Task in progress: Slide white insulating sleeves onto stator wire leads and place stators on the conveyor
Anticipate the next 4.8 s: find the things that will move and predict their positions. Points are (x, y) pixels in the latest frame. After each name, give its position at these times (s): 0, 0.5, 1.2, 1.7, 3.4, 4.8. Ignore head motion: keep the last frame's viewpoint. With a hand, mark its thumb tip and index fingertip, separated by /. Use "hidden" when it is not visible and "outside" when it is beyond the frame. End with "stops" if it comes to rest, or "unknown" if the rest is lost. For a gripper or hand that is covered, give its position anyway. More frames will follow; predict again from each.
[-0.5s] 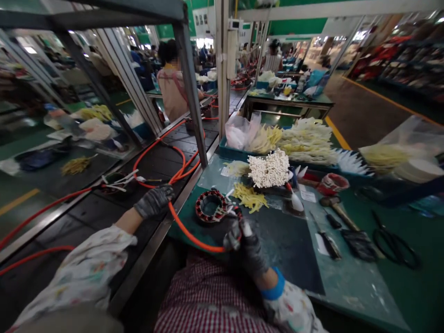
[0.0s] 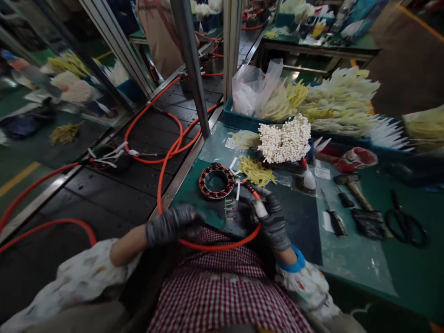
wound stator with orange cable and white sleeves: (216, 182) (217, 193) (220, 197) (223, 202) (215, 195) (222, 196)
left hand: (195, 226)/(199, 217) (221, 207)/(221, 202) (236, 210)/(244, 207) (239, 217)/(240, 201) unknown

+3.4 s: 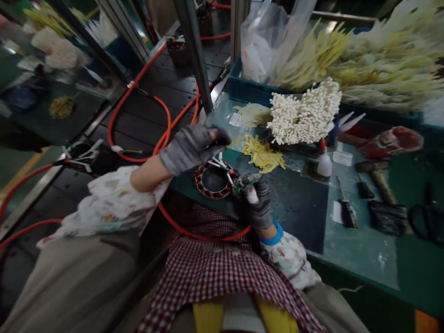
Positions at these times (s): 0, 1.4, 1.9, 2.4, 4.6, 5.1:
wound stator with orange cable and white sleeves: (214, 179) (223, 179) (230, 193) (232, 200) (238, 198) (238, 196)
right hand: (242, 184)/(242, 184) (217, 195)/(212, 184) unknown

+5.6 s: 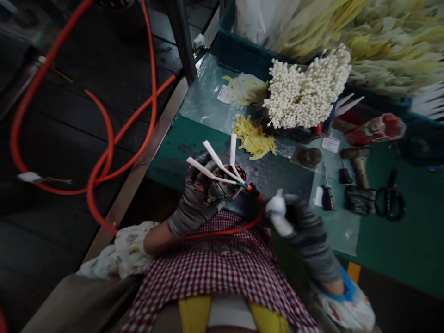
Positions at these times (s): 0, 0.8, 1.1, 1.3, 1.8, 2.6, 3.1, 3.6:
wound stator with orange cable and white sleeves: (225, 185) (224, 200) (224, 199) (224, 198) (229, 194) (223, 185) (226, 184) (229, 184)
small white glue bottle: (292, 171) (235, 223) (239, 222) (242, 218) (249, 213) (311, 172) (317, 154) (317, 154)
black folded cloth: (360, 201) (360, 201) (360, 201) (360, 201) (360, 201) (360, 201) (354, 198) (347, 195)
left hand: (220, 194)/(219, 160) (224, 210)/(217, 188) (224, 210)/(218, 187) (225, 208)/(221, 187) (230, 201)/(231, 183) (224, 196)/(234, 186) unknown

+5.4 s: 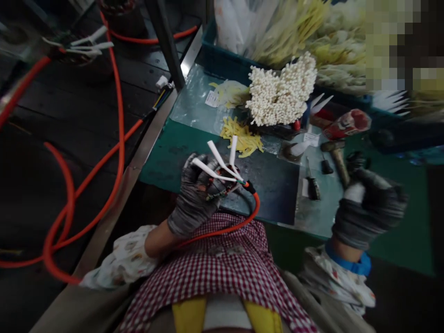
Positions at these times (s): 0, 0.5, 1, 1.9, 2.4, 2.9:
wound stator with orange cable and white sleeves: (219, 181) (205, 164) (204, 164) (204, 163) (200, 162) (200, 160)
black folded cloth: (358, 166) (344, 187) stops
left hand: (217, 188)/(224, 165) (209, 172)/(202, 147) (195, 169)/(196, 157) (196, 171)/(205, 178) (190, 168)/(202, 172) (186, 166)/(199, 171)
right hand: (353, 182)/(347, 169) (302, 154)/(308, 143) (284, 130)/(287, 125) unknown

